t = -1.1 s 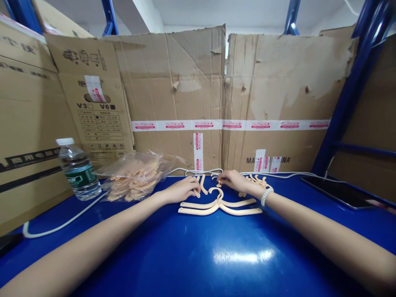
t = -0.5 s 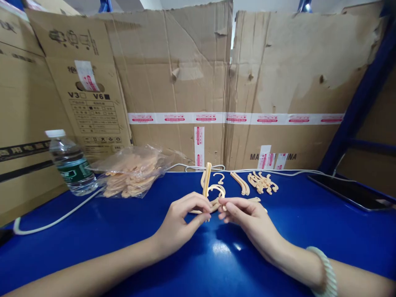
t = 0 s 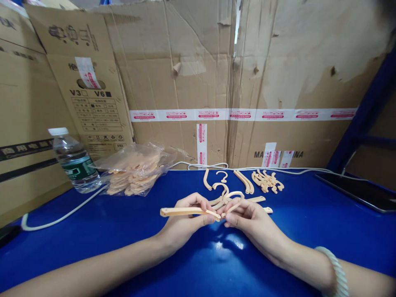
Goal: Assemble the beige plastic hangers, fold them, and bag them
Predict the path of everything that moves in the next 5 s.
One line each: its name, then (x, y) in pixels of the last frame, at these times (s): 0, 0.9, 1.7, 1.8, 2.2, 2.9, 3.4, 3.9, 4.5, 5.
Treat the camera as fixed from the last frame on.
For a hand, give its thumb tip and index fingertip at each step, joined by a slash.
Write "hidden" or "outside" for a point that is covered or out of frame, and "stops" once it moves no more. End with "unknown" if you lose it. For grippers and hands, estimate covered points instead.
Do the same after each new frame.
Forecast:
beige hanger arm: (187, 212) (194, 214) (197, 218) (197, 218) (194, 210) (194, 203) (191, 201) (194, 204) (195, 208) (196, 210)
beige hanger hook: (235, 200) (229, 201) (227, 204) (227, 204) (230, 203) (222, 195) (216, 193) (210, 198) (209, 211) (210, 213)
beige hanger arm: (243, 181) (243, 181) (243, 181) (243, 181) (243, 181) (243, 181) (241, 180) (211, 191) (235, 201) (235, 203)
left hand: (217, 217)/(206, 211) (221, 225)/(208, 223) (223, 228)/(208, 227) (223, 229)/(207, 228) (221, 224)/(205, 222) (222, 220)/(217, 214) (220, 218)/(214, 214) (220, 223)/(214, 218) (220, 231)/(219, 224) (221, 236)/(219, 229)
right hand: (225, 218)/(226, 215) (223, 219)/(223, 221) (217, 226)/(225, 226) (218, 225)/(225, 226) (219, 221)/(224, 223) (238, 187)/(233, 187) (244, 183)/(241, 185) (235, 194)/(233, 191) (226, 222)/(226, 212) (224, 230)/(224, 222)

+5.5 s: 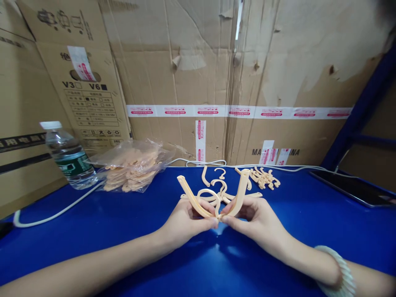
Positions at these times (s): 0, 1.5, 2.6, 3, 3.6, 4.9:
beige hanger arm: (195, 203) (203, 201) stops
beige hanger hook: (210, 198) (216, 183) stops
left hand: (220, 224)/(215, 219) (194, 201)/(193, 199) (190, 191)/(192, 191) (189, 191)/(192, 191) (183, 188)/(182, 191) (191, 184)/(193, 183)
right hand: (220, 220)/(222, 218) (253, 203)/(253, 202) unknown

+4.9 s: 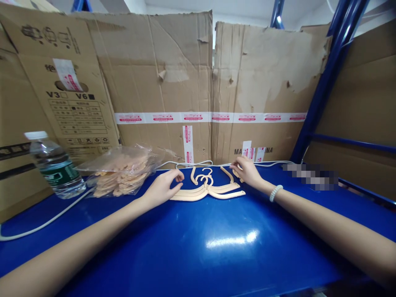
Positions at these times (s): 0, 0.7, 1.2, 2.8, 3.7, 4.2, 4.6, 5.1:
beige hanger arm: (192, 176) (192, 176) (192, 176) (186, 179) (194, 203) (186, 201) (189, 207) (189, 211)
beige hanger hook: (208, 171) (208, 171) (208, 171) (208, 165) (213, 182) (212, 187) (213, 189) (216, 190)
left hand: (180, 183)/(182, 182) (172, 180)/(178, 183) (176, 181)/(172, 184) (187, 181)/(190, 184) (198, 207)/(186, 209) (200, 205)/(192, 204) (199, 207)/(194, 210) (201, 209)/(196, 214)
right hand: (231, 165)/(234, 168) (220, 162)/(222, 166) (227, 162)/(231, 165) (207, 164)/(208, 164) (208, 199)/(211, 193) (208, 199)/(207, 203) (208, 203)/(210, 204) (208, 202)/(212, 205)

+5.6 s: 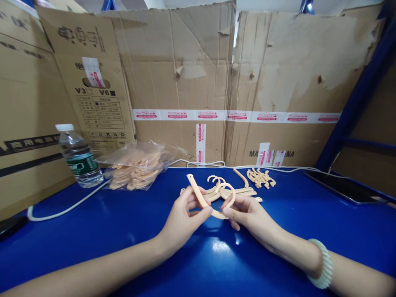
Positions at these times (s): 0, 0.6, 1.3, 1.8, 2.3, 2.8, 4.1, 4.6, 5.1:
beige hanger arm: (201, 200) (195, 196) (193, 196) (190, 197) (190, 198) (195, 204) (197, 191) (202, 206) (205, 206)
beige hanger hook: (228, 196) (221, 191) (222, 190) (216, 189) (204, 193) (208, 207) (220, 175) (217, 186) (217, 185)
beige hanger arm: (243, 177) (241, 176) (239, 170) (225, 181) (232, 190) (229, 194) (239, 194) (239, 206) (235, 206)
left hand: (213, 210)/(205, 195) (216, 211)/(207, 201) (217, 210)/(208, 204) (216, 212)/(204, 203) (217, 215)/(218, 214) (223, 222)/(219, 218) (189, 188)/(187, 184) (190, 205)/(188, 204) (216, 233)/(209, 197)
right hand: (220, 210)/(223, 211) (246, 179)/(238, 180) (250, 167)/(247, 168) (231, 192)/(233, 191) (223, 210)/(221, 204) (221, 218)/(222, 210) (250, 195)/(251, 193) (253, 210)/(255, 205) (232, 216)/(231, 189)

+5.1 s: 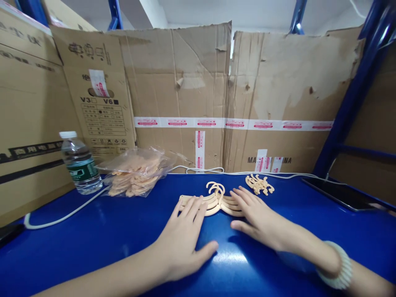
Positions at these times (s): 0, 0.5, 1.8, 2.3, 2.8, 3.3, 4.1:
beige hanger arm: (205, 206) (201, 191) (197, 186) stops
beige hanger hook: (214, 187) (212, 177) (211, 175) (211, 175) (211, 175) (211, 175) hidden
beige hanger arm: (233, 206) (227, 192) (231, 185) stops
beige hanger arm: (204, 213) (200, 195) (196, 190) (196, 190) (196, 190) (198, 190) (202, 188)
beige hanger hook: (216, 192) (212, 181) (211, 177) (211, 177) (211, 177) (211, 177) (215, 175)
beige hanger arm: (234, 213) (228, 196) (229, 189) (229, 189) (229, 189) (228, 190) (232, 191)
beige plastic hanger: (220, 198) (215, 187) (215, 181) stops
beige plastic hanger: (220, 195) (216, 183) (216, 179) stops
left hand: (215, 241)/(208, 204) (211, 215)/(202, 190) (201, 203)/(200, 211) (203, 205)/(204, 211) (199, 205)/(197, 209) (197, 195)/(205, 191) (199, 194)/(198, 181)
right hand: (231, 223)/(230, 196) (216, 203)/(221, 185) (218, 206)/(221, 208) (218, 204)/(220, 208) (219, 205)/(222, 208) (222, 198)/(217, 198) (246, 174)/(244, 172)

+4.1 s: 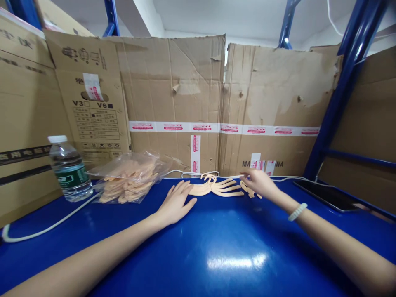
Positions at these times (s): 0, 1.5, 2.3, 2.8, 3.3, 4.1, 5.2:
beige hanger arm: (197, 193) (197, 195) (195, 200) (193, 202) stops
beige hanger hook: (210, 180) (208, 181) (207, 175) (206, 178) (208, 188) (208, 186) (208, 180)
beige hanger arm: (228, 195) (229, 198) (226, 202) stops
small beige plastic clip: (247, 181) (252, 180) (253, 193) (252, 195) (253, 193) (253, 191) (256, 190)
left hand: (194, 199)/(194, 185) (194, 198)/(198, 197) (189, 204)/(191, 205) (189, 205)/(193, 203) (191, 205)/(195, 205) stops
right hand: (240, 178)/(239, 176) (243, 192)/(245, 189) (242, 197)/(242, 201) (245, 199)/(247, 199) stops

